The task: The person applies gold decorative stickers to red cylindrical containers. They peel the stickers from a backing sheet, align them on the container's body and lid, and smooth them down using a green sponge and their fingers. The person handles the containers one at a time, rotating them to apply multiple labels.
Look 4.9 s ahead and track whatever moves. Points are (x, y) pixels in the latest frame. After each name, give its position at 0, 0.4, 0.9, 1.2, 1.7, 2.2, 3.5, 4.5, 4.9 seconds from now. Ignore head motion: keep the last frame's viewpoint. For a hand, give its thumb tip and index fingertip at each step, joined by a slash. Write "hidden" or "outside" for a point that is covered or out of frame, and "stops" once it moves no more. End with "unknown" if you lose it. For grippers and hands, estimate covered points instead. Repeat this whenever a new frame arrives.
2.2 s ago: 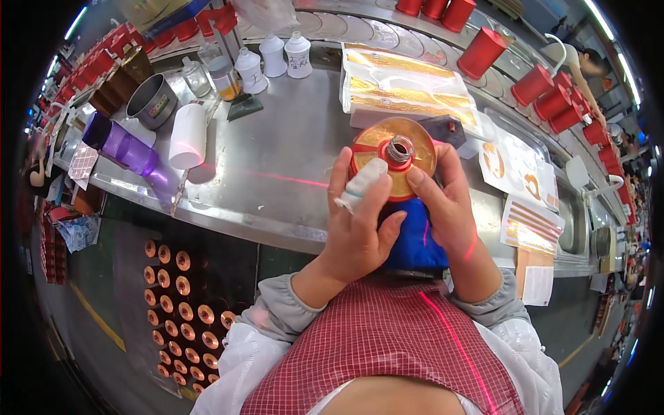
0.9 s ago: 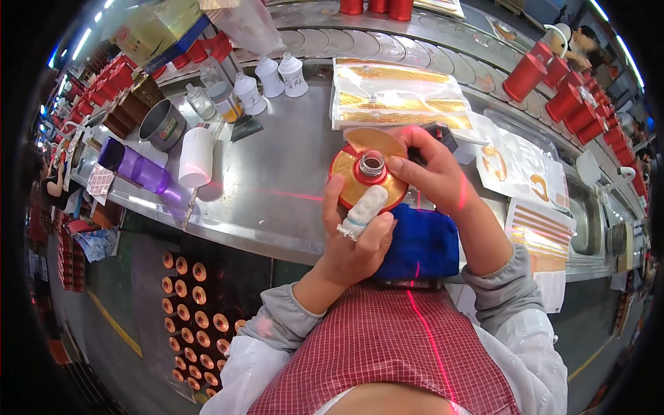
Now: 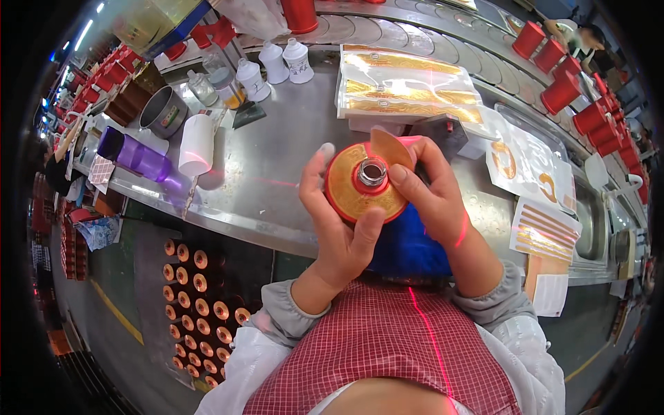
left hand: (381, 216)/(320, 157) (359, 197)/(334, 147) (390, 232)/(389, 221) (386, 222)/(327, 171) (350, 189)/(314, 123) (345, 195)/(328, 136) (360, 196)/(325, 137) (328, 164)/(314, 133) (354, 225)/(339, 186)
right hand: (392, 172)/(403, 169) (392, 184)/(403, 167) (392, 186)/(399, 158) (389, 198)/(402, 172) (402, 154)/(377, 138) (383, 223)/(395, 163) (385, 176)/(377, 142) (374, 188)/(382, 137) (388, 172)/(382, 136)

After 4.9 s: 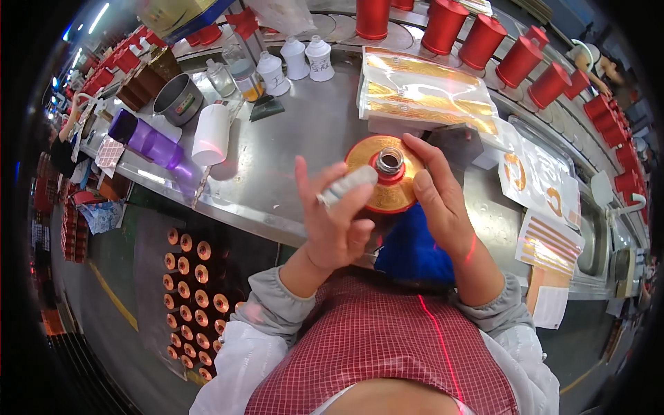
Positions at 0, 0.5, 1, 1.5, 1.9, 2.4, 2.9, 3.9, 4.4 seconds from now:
gold ring sticker: (385, 173) (377, 177) (377, 181) (377, 183) (377, 179) (377, 184) (383, 181) (389, 175) (391, 176)
green scraper pad: hidden hidden hidden hidden hidden hidden hidden (469, 172) (403, 222)
left hand: (375, 225)/(364, 186) (385, 129)/(398, 140) (403, 141)/(400, 149) (414, 154)/(401, 157) (396, 116)/(403, 138) (393, 143)/(391, 145) (366, 211)/(344, 140) (407, 231)/(349, 161) (406, 218)/(347, 134)
right hand: (411, 176)/(406, 141) (410, 171)/(400, 153) (416, 168)/(400, 165) (412, 168)/(398, 163) (408, 151)/(396, 160) (398, 146)/(389, 155) (421, 153)/(396, 146) (455, 186)/(462, 155) (430, 238)/(424, 227)

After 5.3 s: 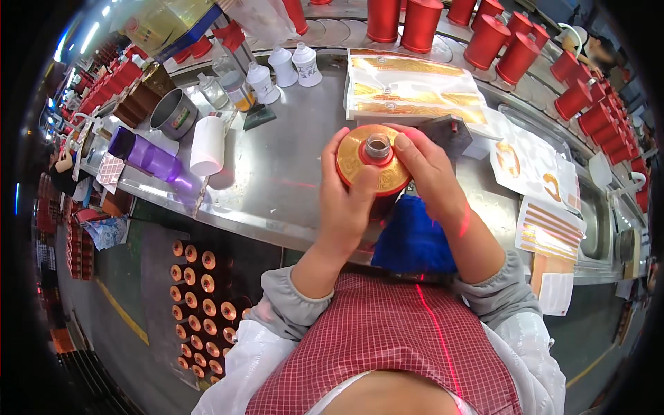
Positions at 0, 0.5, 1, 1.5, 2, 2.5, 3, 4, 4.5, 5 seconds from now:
red cylindrical bottle: (373, 171) (372, 172) (372, 168) (378, 171) (381, 168) (387, 175) (387, 170) stops
gold ring sticker: (373, 160) (372, 161) (372, 161) (378, 168) (382, 165) (389, 171) (389, 167) (387, 169) (386, 164) (386, 163)
green scraper pad: hidden hidden (438, 136) (411, 109) (400, 103) (384, 123) (364, 108) (418, 198) (397, 189) (408, 223)
left hand: (368, 171)/(345, 134) (361, 162)/(349, 126) (377, 170)/(340, 132) (380, 175)/(352, 137) (383, 179)/(362, 138) (388, 179)/(369, 139) (390, 179)/(374, 139) (389, 214)/(362, 136) (398, 208)/(352, 139) (404, 204)/(347, 139)
right hand: (402, 135)/(382, 130) (415, 150)/(395, 139) (421, 143)/(425, 116) (409, 108)/(406, 84) (394, 115)/(387, 88) (391, 113)/(378, 87) (361, 116)/(340, 99) (439, 204)/(435, 190) (418, 215)/(407, 200) (421, 202)/(414, 186)

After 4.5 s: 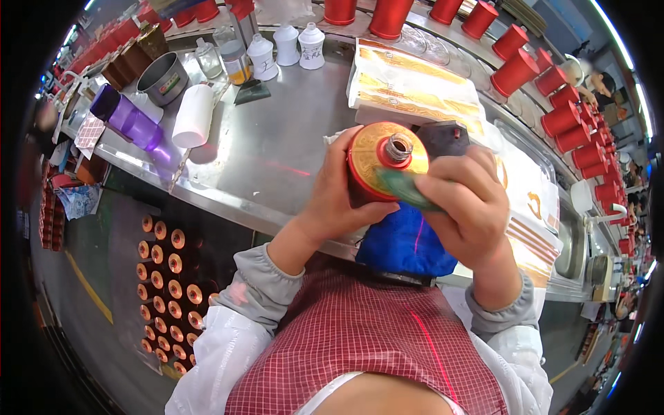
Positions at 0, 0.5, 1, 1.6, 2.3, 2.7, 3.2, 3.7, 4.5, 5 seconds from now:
red cylindrical bottle: (384, 168) (382, 167) (383, 161) (390, 162) (389, 163) (388, 164) (408, 172) (452, 199) (461, 209) (461, 209)
gold ring sticker: (389, 160) (390, 159) (386, 158) (386, 162) (394, 163) (392, 163) (409, 128) hidden hidden hidden
green scraper pad: (406, 188) (412, 224) (430, 150) (441, 121) (389, 101) (412, 245) hidden hidden hidden hidden
left hand: (394, 206)/(358, 129) (402, 203)/(355, 128) (394, 210)/(401, 202) (400, 207)/(362, 122) (400, 213)/(370, 125) (396, 211)/(370, 119) (402, 184)/(384, 110) (442, 153)/(436, 155) (499, 305)/(509, 287) (513, 312)/(506, 305)
right hand: (422, 217)/(417, 200) (428, 204)/(423, 187) (438, 136)/(433, 119) (434, 122)/(434, 102) (397, 102)/(388, 81) (431, 246)/(428, 218) (416, 208)/(436, 154) (460, 199)/(461, 174) (512, 325)/(519, 322) (500, 318)/(512, 311)

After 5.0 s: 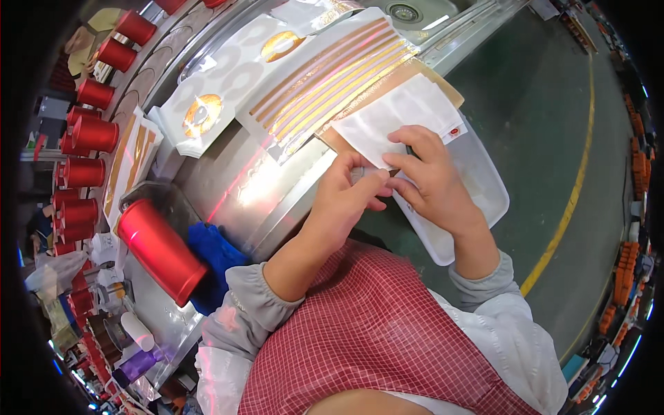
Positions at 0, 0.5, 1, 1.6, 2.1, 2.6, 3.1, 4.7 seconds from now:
red cylindrical bottle: (161, 251) (161, 251) (161, 251) (161, 251) (161, 251) (161, 251) (161, 251) (181, 245)
white cover paper: (397, 119) (399, 124) (398, 124) (488, 91) hidden hidden hidden hidden
sheet of gold character stickers: (453, 132) (454, 130) (454, 131) (396, 125) (397, 126) (395, 120) (386, 121) (328, 143)
gold character sticker: hidden hidden hidden (430, 99) (432, 97) (436, 86) (426, 65) (162, 86)
left hand: (383, 170)/(378, 165) (382, 178)/(377, 174) (377, 178)/(381, 177) (371, 170)/(379, 167) (363, 158)/(365, 144) (358, 160)/(362, 147) (358, 155)/(362, 148) (221, 283)/(153, 266)
right hand: (395, 182)/(392, 162) (398, 176)/(396, 160) (396, 174)/(395, 158) (527, 121)/(520, 114) (480, 118)/(480, 111) (453, 102)/(456, 103) (450, 60)/(456, 59) (163, 63)/(158, 57)

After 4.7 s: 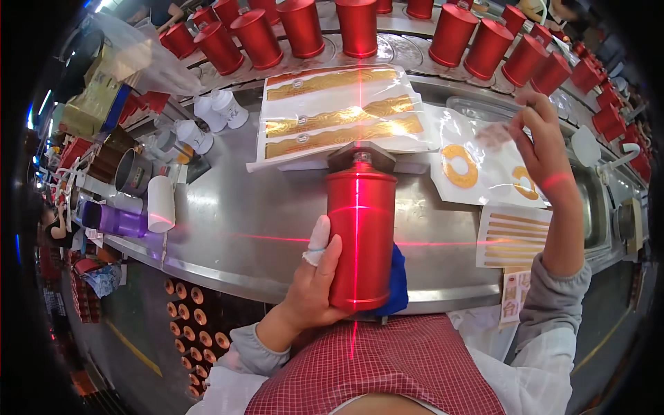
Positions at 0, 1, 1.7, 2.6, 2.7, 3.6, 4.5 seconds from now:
red cylindrical bottle: (360, 237) (367, 234) (361, 243) (362, 257) (362, 257) (362, 258) (361, 232)
gold ring sticker: hidden (364, 173) (361, 186) (367, 204) (367, 204) (365, 203) hidden
green scraper pad: hidden hidden (403, 231) (410, 261) (409, 263) (410, 258) (401, 220)
gold character sticker: (495, 135) (370, 228) (364, 240) (368, 267) (367, 268) (366, 265) (365, 218)
left hand: (365, 300)/(334, 234) (357, 213)/(337, 172) (345, 237)/(338, 185) (345, 280)/(329, 191) (348, 282)/(327, 190) (336, 266)/(326, 190) (348, 229)/(331, 177)
right hand: (515, 128)/(521, 123) (380, 190)/(396, 184) (376, 244)/(395, 223) (378, 278)/(404, 249) (376, 280)/(404, 251) (375, 266)/(405, 247) (377, 222)/(395, 209)

